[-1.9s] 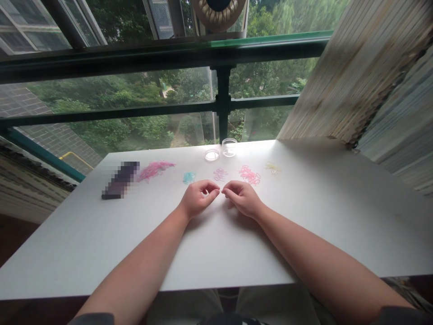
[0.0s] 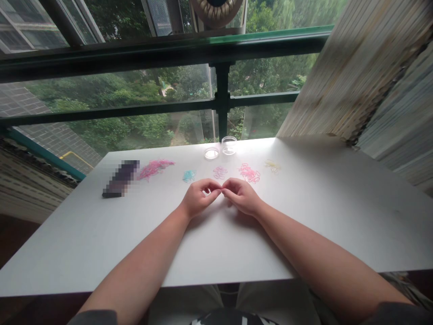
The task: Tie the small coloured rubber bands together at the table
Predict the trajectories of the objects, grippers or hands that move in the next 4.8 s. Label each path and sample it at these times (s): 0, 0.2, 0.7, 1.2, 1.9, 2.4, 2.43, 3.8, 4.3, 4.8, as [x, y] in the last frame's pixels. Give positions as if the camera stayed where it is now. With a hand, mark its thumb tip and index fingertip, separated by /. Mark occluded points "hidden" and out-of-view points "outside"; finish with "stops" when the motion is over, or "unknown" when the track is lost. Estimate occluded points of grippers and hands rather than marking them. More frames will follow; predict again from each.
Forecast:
pink rubber band: [222, 189] [222, 189] [221, 189] [221, 189] [252, 170] [252, 171] [252, 171] [249, 171] hidden hidden
right hand: [222, 191]/[223, 193] [223, 190]/[224, 193] [222, 193]/[224, 195] [223, 192]/[224, 193] [256, 171]/[252, 173] [256, 173]/[253, 170] [256, 173]/[253, 170] [252, 174]/[249, 161] [253, 173]/[250, 162] [259, 175]/[251, 166]

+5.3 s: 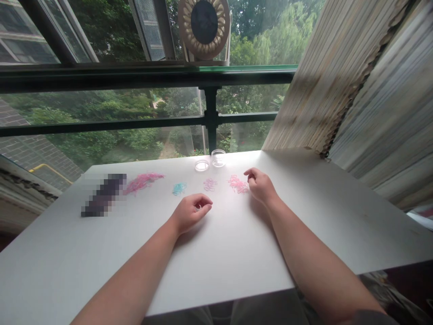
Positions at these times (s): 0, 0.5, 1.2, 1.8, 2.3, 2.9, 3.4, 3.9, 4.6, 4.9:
light purple rubber band: hidden hidden [134, 196] [210, 197] [213, 204] stops
left hand: [210, 206]/[212, 207] [192, 196]/[194, 197] [135, 198]/[134, 200] [209, 200]/[208, 202] [211, 204]/[210, 206] stops
right hand: [252, 180]/[244, 177] [221, 206]/[223, 210] [220, 207]/[223, 211] [217, 206]/[216, 201] [215, 205]/[216, 205] [217, 204]/[218, 205] [218, 205]/[218, 205] [221, 208]/[221, 209] stops

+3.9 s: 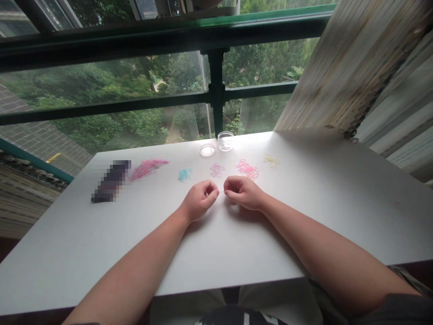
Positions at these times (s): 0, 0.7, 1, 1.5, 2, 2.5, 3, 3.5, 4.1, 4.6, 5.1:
light purple rubber band: [222, 190] [221, 191] [222, 191] [222, 192] [223, 193] [223, 193] [223, 193] [221, 191] [214, 172] [210, 168] hidden
left hand: [219, 193]/[217, 195] [219, 191]/[217, 194] [219, 192]/[217, 194] [219, 192]/[218, 194] [222, 195]/[220, 194] [222, 196]/[220, 196] [222, 195]/[219, 194] [219, 194]/[219, 195] [212, 174]/[213, 175] [207, 170]/[210, 168] [137, 194]/[137, 191]

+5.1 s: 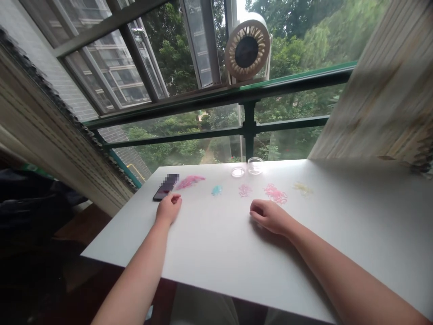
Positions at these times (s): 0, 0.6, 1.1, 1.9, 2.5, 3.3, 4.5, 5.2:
light purple rubber band: hidden [185, 188] [195, 186] [247, 210] stops
left hand: [181, 199]/[181, 197] [185, 190]/[185, 190] [194, 188]/[195, 188] [244, 211]/[246, 212] stops

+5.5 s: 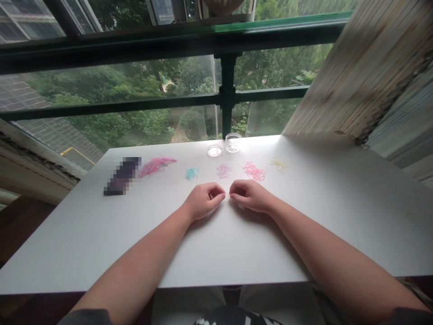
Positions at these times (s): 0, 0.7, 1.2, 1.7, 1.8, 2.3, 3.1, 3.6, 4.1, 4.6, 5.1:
light purple rubber band: [227, 194] [232, 181] [226, 173] [228, 170] hidden hidden hidden hidden hidden hidden hidden
pinkish purple rubber band: hidden hidden hidden hidden hidden hidden [148, 176] [148, 176] [182, 173] [227, 188] [227, 195]
left hand: [224, 196]/[225, 197] [222, 192]/[221, 192] [223, 194]/[222, 196] [222, 194]/[222, 196] [223, 194]/[223, 196] [199, 180]/[199, 182] [148, 179]/[148, 178] [147, 178]/[148, 179] [181, 174]/[181, 177] [227, 188]/[224, 193] [225, 195]/[222, 201]
right hand: [233, 197]/[233, 198] [234, 182]/[234, 184] [228, 173]/[226, 175] [231, 173]/[228, 173] [232, 173]/[229, 173] [222, 186]/[233, 192] [225, 193]/[233, 198] [224, 193]/[231, 198] [225, 194]/[226, 196] [229, 192]/[229, 187] [230, 198]/[230, 196]

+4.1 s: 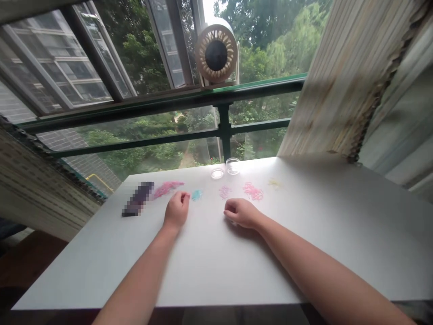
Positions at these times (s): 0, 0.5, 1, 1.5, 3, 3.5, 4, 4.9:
pinkish purple rubber band: [189, 195] [229, 208] [228, 215] [229, 212] [230, 215] stops
left hand: [188, 196]/[188, 198] [228, 207]/[226, 213] [227, 215]/[224, 220] [228, 217]/[227, 215] [229, 217]/[226, 217] [229, 217]/[227, 218] stops
right hand: [227, 214]/[228, 216] [230, 211]/[230, 207] [231, 217]/[231, 215] [232, 214]/[233, 215] [234, 216]/[236, 216] [234, 217]/[234, 217] stops

